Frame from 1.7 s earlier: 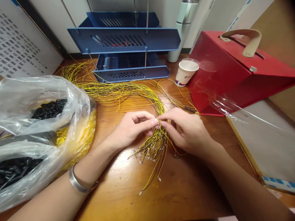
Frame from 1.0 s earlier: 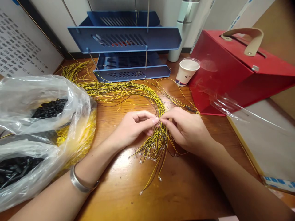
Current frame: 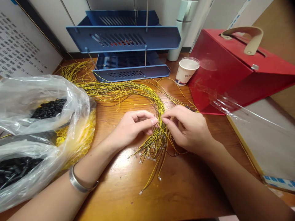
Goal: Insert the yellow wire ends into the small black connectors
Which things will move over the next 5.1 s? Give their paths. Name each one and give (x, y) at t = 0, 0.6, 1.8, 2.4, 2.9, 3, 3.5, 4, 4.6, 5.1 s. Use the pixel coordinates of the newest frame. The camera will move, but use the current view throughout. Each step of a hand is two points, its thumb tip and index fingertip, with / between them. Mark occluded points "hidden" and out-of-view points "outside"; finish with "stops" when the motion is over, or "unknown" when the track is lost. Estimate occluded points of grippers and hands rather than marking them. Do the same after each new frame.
right hand: (165, 120)/(162, 120) (163, 122)/(159, 123) (162, 123)/(160, 123) (163, 122)/(161, 124) (162, 122)/(162, 124) (163, 121)/(162, 123) (162, 124)/(160, 121) (163, 122)/(161, 123) (164, 122)/(162, 123) (157, 123)/(156, 125)

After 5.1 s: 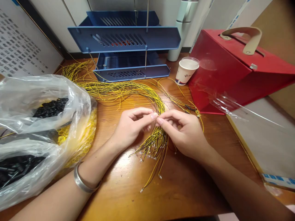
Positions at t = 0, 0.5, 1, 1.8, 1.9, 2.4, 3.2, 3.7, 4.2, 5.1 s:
thin yellow and black wire pair: (158, 117) (160, 121) (162, 123) (161, 120) (161, 120) (159, 115) (163, 122) (163, 121) stops
left hand: (160, 116)/(158, 120) (158, 117)/(162, 109) (160, 124)/(164, 117) (159, 117)/(158, 117) (160, 116)/(158, 117) (159, 115)/(157, 118) (160, 117)/(162, 118) (160, 117)/(162, 119) (156, 113)/(161, 117) (157, 114)/(163, 116)
right hand: (157, 121)/(157, 124) (160, 120)/(161, 126) (159, 125)/(162, 131) (159, 119)/(162, 127) (158, 118)/(161, 126) (158, 118)/(159, 122) (160, 121)/(163, 128) (162, 119)/(164, 126) (160, 120)/(162, 126) (162, 121)/(167, 128)

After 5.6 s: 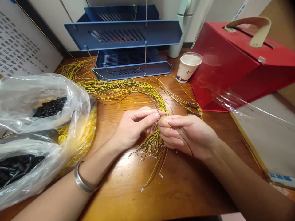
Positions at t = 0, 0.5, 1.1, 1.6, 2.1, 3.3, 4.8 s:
thin yellow and black wire pair: (165, 121) (165, 121) (165, 120) (163, 119) (158, 114) stops
left hand: (159, 116)/(166, 117) (161, 116)/(166, 119) (157, 114)/(163, 116) (163, 115)/(160, 118) (160, 114)/(157, 116) (159, 113)/(157, 118) (158, 110)/(157, 115)
right hand: (163, 122)/(169, 128) (163, 121)/(167, 128) (162, 120)/(167, 127) (161, 116)/(162, 124) (158, 117)/(158, 121) (157, 118)/(155, 123) (157, 118)/(159, 120)

